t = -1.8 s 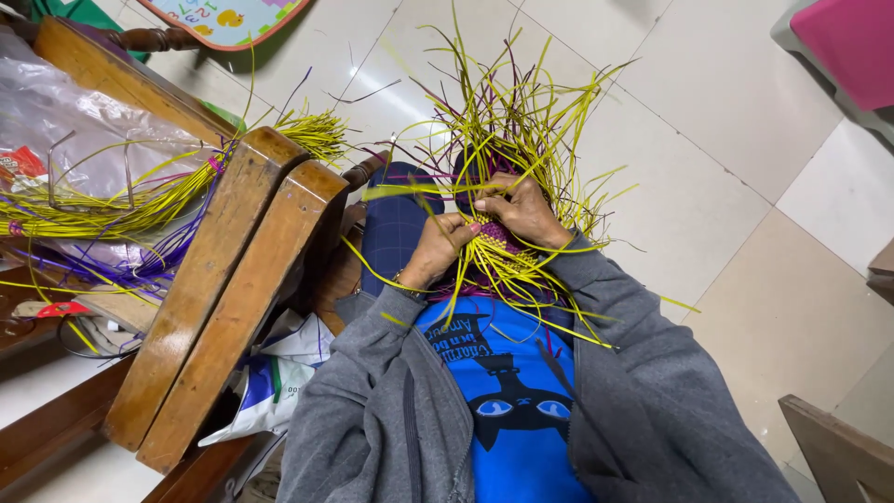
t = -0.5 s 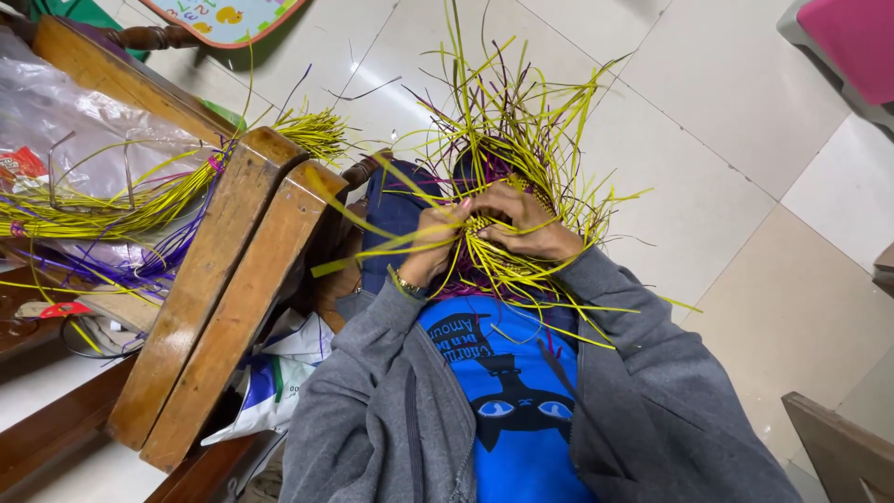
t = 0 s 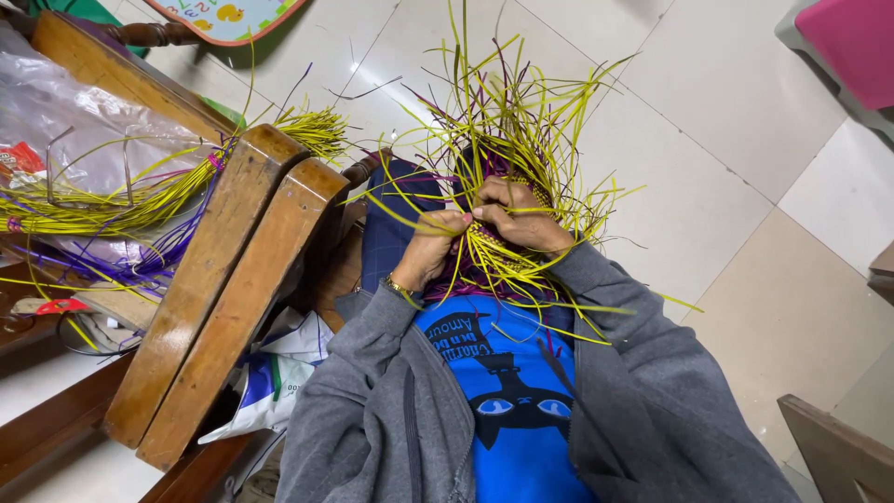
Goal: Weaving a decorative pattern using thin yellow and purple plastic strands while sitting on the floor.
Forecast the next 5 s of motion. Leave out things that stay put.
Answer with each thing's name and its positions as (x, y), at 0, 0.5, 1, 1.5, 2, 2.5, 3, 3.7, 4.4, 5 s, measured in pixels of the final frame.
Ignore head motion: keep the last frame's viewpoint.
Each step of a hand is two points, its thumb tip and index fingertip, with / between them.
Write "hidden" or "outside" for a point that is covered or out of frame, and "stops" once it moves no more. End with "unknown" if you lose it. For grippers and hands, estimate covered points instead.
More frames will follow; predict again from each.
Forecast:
left hand: (469, 215)/(466, 228) (476, 233)/(475, 233) (462, 221)/(473, 223) (467, 221)/(474, 228) (471, 226)/(473, 230) (458, 219)/(470, 226) (468, 225)/(472, 228) (473, 221)/(480, 230) (483, 216)/(480, 225) (485, 215)/(484, 227)
right hand: (477, 207)/(479, 210) (474, 207)/(478, 209) (473, 216)/(476, 210) (469, 213)/(472, 211) (470, 209)/(471, 209) (480, 232)/(476, 230) (471, 209)/(470, 217) (483, 242)/(478, 247) (486, 295)/(484, 291) (719, 181)/(705, 168)

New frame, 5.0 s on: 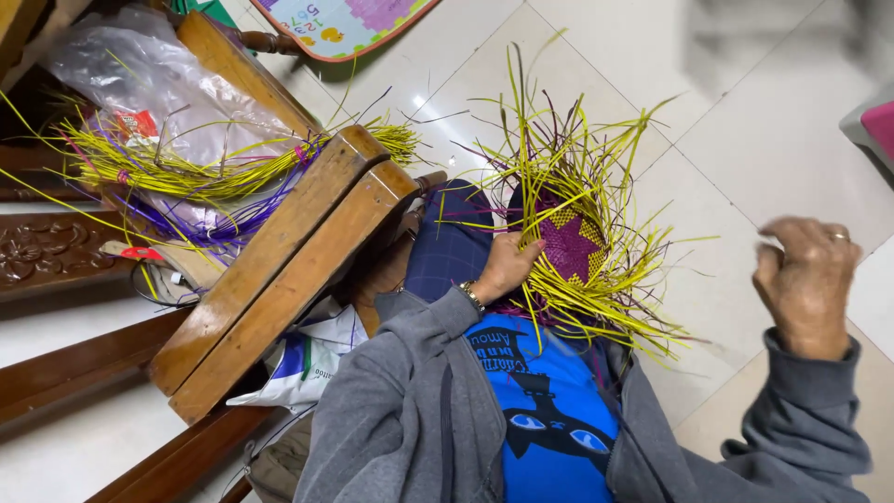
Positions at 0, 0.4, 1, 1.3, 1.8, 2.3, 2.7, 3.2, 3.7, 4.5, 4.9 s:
left hand: (538, 246)/(536, 257) (538, 245)/(539, 246) (544, 247)/(538, 242) (538, 247)/(534, 242) (542, 248)/(535, 245) (540, 251)/(543, 247) (533, 247)/(538, 240) (549, 249)/(542, 242) (510, 249)/(514, 254) (505, 244)/(507, 250) (515, 251)/(518, 252)
right hand: (780, 250)/(767, 236) (529, 263)/(537, 261) (554, 247)/(550, 232) (558, 244)/(549, 228) (552, 246)/(547, 237) (551, 243)/(545, 242) (550, 248)/(546, 247) (483, 323)/(481, 323) (570, 256)/(562, 238) (562, 266)/(550, 236) (554, 271)/(527, 257)

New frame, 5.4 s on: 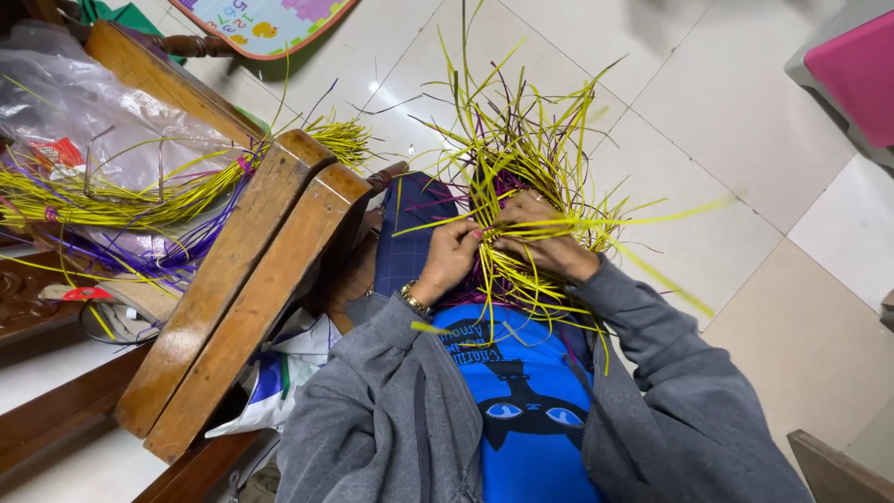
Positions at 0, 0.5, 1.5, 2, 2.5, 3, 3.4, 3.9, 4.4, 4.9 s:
left hand: (477, 235)/(485, 236) (481, 233)/(488, 236) (486, 236)/(492, 231) (491, 235)/(495, 237) (489, 241)/(494, 239) (491, 241)/(491, 238) (486, 241)/(495, 240) (490, 244)/(496, 237) stops
right hand: (492, 243)/(489, 223) (494, 237)/(492, 239) (496, 226)/(493, 222) (495, 219)/(486, 221) (491, 233)/(487, 231) (487, 231)/(488, 226) (498, 243)/(489, 238) (496, 230)/(500, 227) (496, 227)/(497, 230) (507, 243)/(495, 226)

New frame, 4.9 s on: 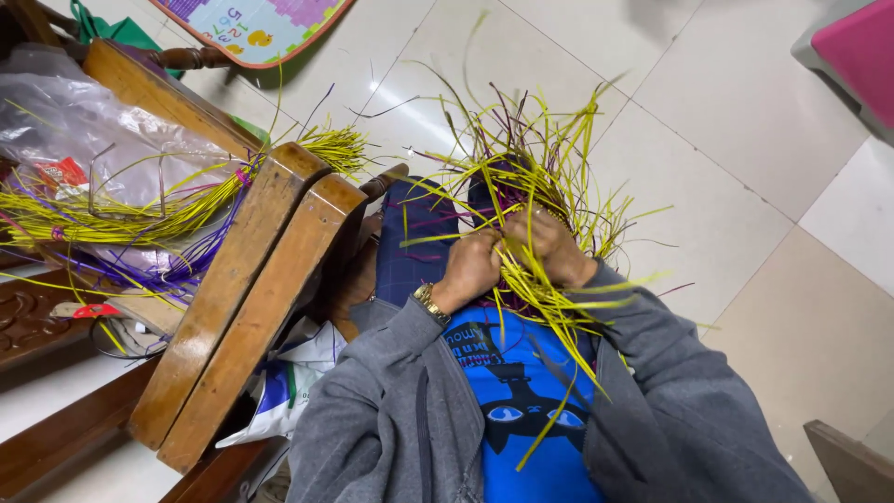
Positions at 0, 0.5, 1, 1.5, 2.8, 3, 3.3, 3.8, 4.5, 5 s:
left hand: (498, 244)/(501, 246) (496, 240)/(498, 242) (492, 237)/(497, 237) (498, 235)/(498, 237) (491, 233)/(495, 227) (499, 233)/(495, 223) (498, 232)/(493, 224) (487, 239)/(497, 222) (478, 244)/(476, 248) (474, 239)/(479, 242)
right hand: (509, 245)/(497, 228) (520, 265)/(507, 244) (497, 236)/(499, 233) (483, 296)/(480, 263) (496, 257)/(499, 253) (511, 247)/(514, 228) (502, 246)/(502, 228) (490, 258)/(488, 255) (520, 244)/(531, 248) (503, 258)/(514, 263)

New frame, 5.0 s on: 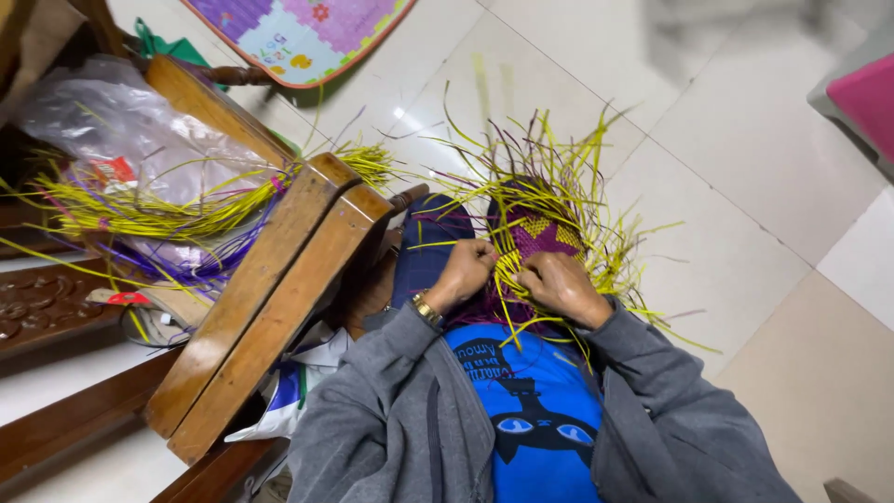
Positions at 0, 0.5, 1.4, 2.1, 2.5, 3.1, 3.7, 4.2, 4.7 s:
left hand: (494, 257)/(498, 260) (497, 256)/(501, 258) (500, 257)/(502, 257) (496, 259)/(503, 262) (505, 261)/(510, 262) (509, 258)/(510, 260) stops
right hand: (522, 275)/(532, 282) (558, 264)/(551, 241) (501, 256)/(502, 246) (511, 265)/(509, 264) (510, 265)/(508, 261) (516, 252)/(511, 246) (524, 252)/(506, 246) (520, 256)/(512, 255) (523, 254)/(516, 242)

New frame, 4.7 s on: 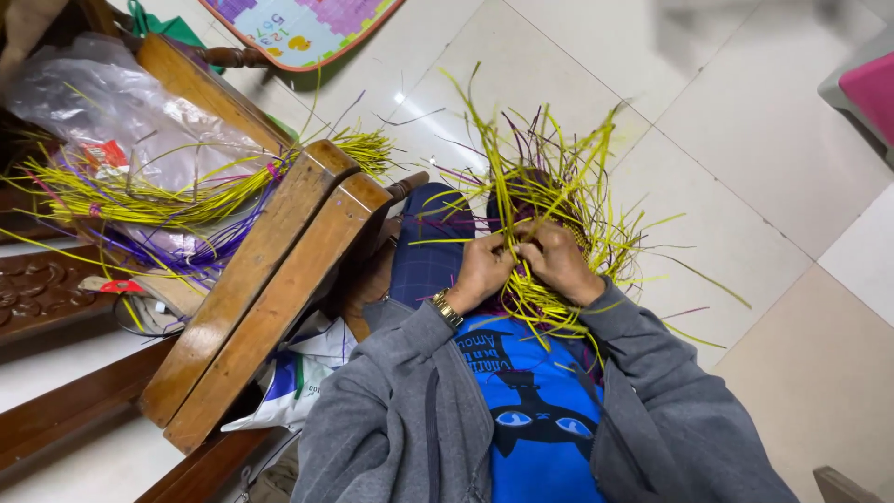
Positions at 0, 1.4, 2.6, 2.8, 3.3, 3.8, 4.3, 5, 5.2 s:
left hand: (512, 252)/(514, 252) (513, 255)/(516, 256) (521, 253)/(515, 248) (519, 253)/(513, 248) (519, 253)/(526, 246) (525, 249)/(515, 251) (501, 262)/(498, 266) (503, 257)/(507, 260) (507, 257)/(509, 261)
right hand: (521, 246)/(515, 234) (530, 247)/(518, 235) (530, 252)/(524, 240) (527, 243)/(520, 239) (523, 245)/(518, 244) (471, 309)/(468, 309) (542, 261)/(543, 262) (566, 236)/(548, 246) (525, 258)/(517, 239)

